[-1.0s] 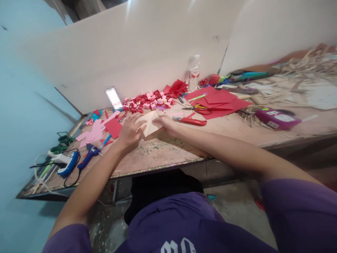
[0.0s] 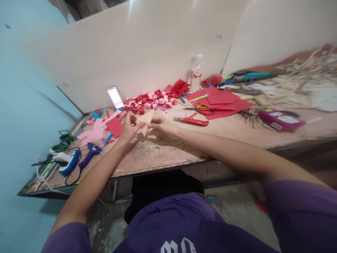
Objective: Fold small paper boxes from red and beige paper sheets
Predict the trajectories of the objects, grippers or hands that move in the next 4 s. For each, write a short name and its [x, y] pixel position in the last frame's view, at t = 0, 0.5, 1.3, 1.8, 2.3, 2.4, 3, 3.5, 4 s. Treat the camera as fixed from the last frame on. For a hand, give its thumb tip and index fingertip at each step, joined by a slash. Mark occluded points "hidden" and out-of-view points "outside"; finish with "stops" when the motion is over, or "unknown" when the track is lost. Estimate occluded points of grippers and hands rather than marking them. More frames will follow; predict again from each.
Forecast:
beige paper sheet: [146, 122] [149, 121] [150, 121] [149, 123] [149, 125] [149, 125] [149, 129] stops
left hand: [144, 122]/[138, 119] [146, 122]/[142, 128] [146, 122]/[146, 125] [147, 124]/[144, 130] stops
right hand: [146, 126]/[142, 122] [147, 124]/[145, 123] [147, 124]/[145, 122] [146, 126]/[145, 126] [145, 126]/[145, 128] [144, 127]/[145, 128] [145, 124]/[148, 129] [148, 120]/[151, 124] [152, 117]/[152, 119]

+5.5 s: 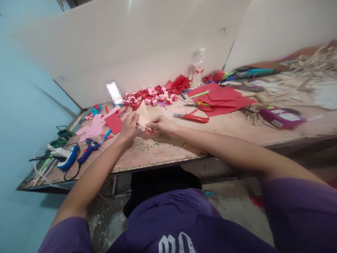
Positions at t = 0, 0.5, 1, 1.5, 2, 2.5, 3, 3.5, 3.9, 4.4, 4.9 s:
beige paper sheet: [143, 116] [140, 116] [139, 115] [147, 119] [147, 119] [145, 130] [142, 128] [138, 123] [142, 127] [147, 123] [150, 124]
left hand: [139, 112]/[139, 121] [136, 109]/[135, 118] [137, 108]/[135, 118] [146, 117]/[142, 124] [144, 116]/[141, 123] [149, 123]/[146, 126] [140, 116]/[137, 120] [132, 111]/[131, 114] [139, 114]/[137, 119] [136, 112]/[135, 111] [151, 133]/[149, 113]
right hand: [143, 125]/[145, 130] [143, 126]/[145, 129] [146, 124]/[148, 128] [147, 120]/[149, 123] [148, 118]/[148, 120] [146, 128]/[153, 133] [147, 127]/[151, 132] [147, 124]/[149, 127] [146, 124]/[152, 129] [149, 121]/[151, 123] [148, 119]/[152, 124]

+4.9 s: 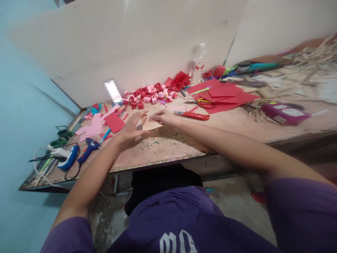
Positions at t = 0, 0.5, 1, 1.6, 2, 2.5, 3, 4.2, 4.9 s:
beige paper sheet: [150, 122] [146, 118] [145, 119] [148, 119] [146, 117] [146, 119] [144, 121] [149, 122] [149, 129]
right hand: [148, 117]/[152, 122] [147, 121]/[144, 117] [147, 119]/[145, 119] [150, 116]/[153, 116] [151, 119]/[152, 115] [150, 120]/[150, 120] [153, 122]/[146, 117] [145, 124]/[146, 125] [145, 118]/[147, 124]

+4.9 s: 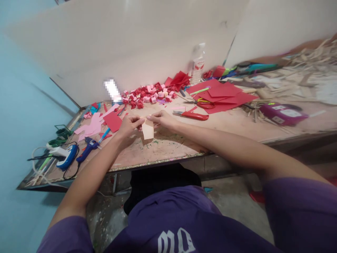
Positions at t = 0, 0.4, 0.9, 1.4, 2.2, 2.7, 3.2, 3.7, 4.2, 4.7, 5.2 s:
beige paper sheet: [148, 129] [148, 129] [145, 122] [143, 120] [138, 114] [151, 131] [152, 146] [149, 147] [150, 151] [146, 156] [144, 153]
left hand: [146, 120]/[143, 125] [146, 120]/[142, 127] [142, 115]/[139, 122] [140, 112]/[138, 118] [131, 107]/[130, 115] [144, 146]/[153, 141] [147, 146]/[147, 148] [147, 149]/[146, 154] [147, 150]/[145, 148] [142, 146]/[142, 150] [136, 144]/[135, 148]
right hand: [145, 118]/[146, 124] [144, 117]/[146, 124] [142, 121]/[145, 127] [141, 122]/[147, 127] [143, 119]/[146, 125] [152, 130]/[156, 135] [155, 143]/[162, 152] [155, 146]/[158, 154] [154, 151]/[156, 157] [153, 154]/[154, 160] [158, 143]/[160, 148]

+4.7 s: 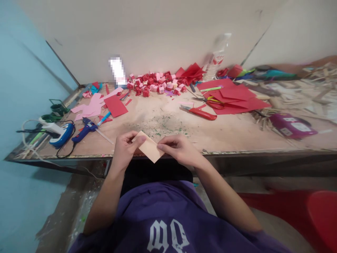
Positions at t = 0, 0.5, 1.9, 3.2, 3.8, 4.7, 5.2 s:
beige paper sheet: [150, 147] [147, 144] [149, 139] [155, 137] [156, 142] [161, 145] [161, 144]
left hand: [147, 136]/[145, 140] [141, 133]/[139, 137] [155, 144]/[152, 144] [147, 140]/[146, 142] [142, 134]/[142, 133] [157, 137]/[155, 127] [156, 134]/[156, 142]
right hand: [157, 146]/[157, 152] [164, 136]/[165, 141] [154, 151]/[148, 133] [161, 138]/[155, 135] [163, 136]/[162, 138] [159, 142]/[159, 143] [159, 141]/[159, 142]

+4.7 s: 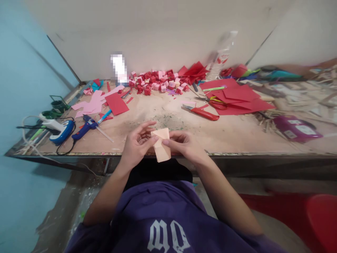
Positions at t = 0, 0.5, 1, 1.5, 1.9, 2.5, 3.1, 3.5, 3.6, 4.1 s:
beige paper sheet: [162, 144] [162, 143] [162, 146] [161, 147] [160, 147] [158, 144] [164, 131] [157, 136] [158, 138] [158, 135]
left hand: [158, 137]/[156, 126] [158, 133]/[156, 141] [157, 134]/[156, 143] [158, 135]/[157, 143] [157, 134]/[156, 142] [155, 122]/[154, 128] [159, 142]/[155, 133] [156, 136]/[153, 141] [159, 139]/[156, 141] [155, 137]/[152, 138]
right hand: [161, 142]/[160, 142] [160, 140]/[160, 141] [162, 137]/[168, 147] [163, 135]/[168, 145] [162, 136]/[165, 145] [161, 143]/[165, 152] [166, 132]/[170, 143] [161, 133]/[161, 134] [160, 135]/[159, 132] [160, 139]/[155, 133]

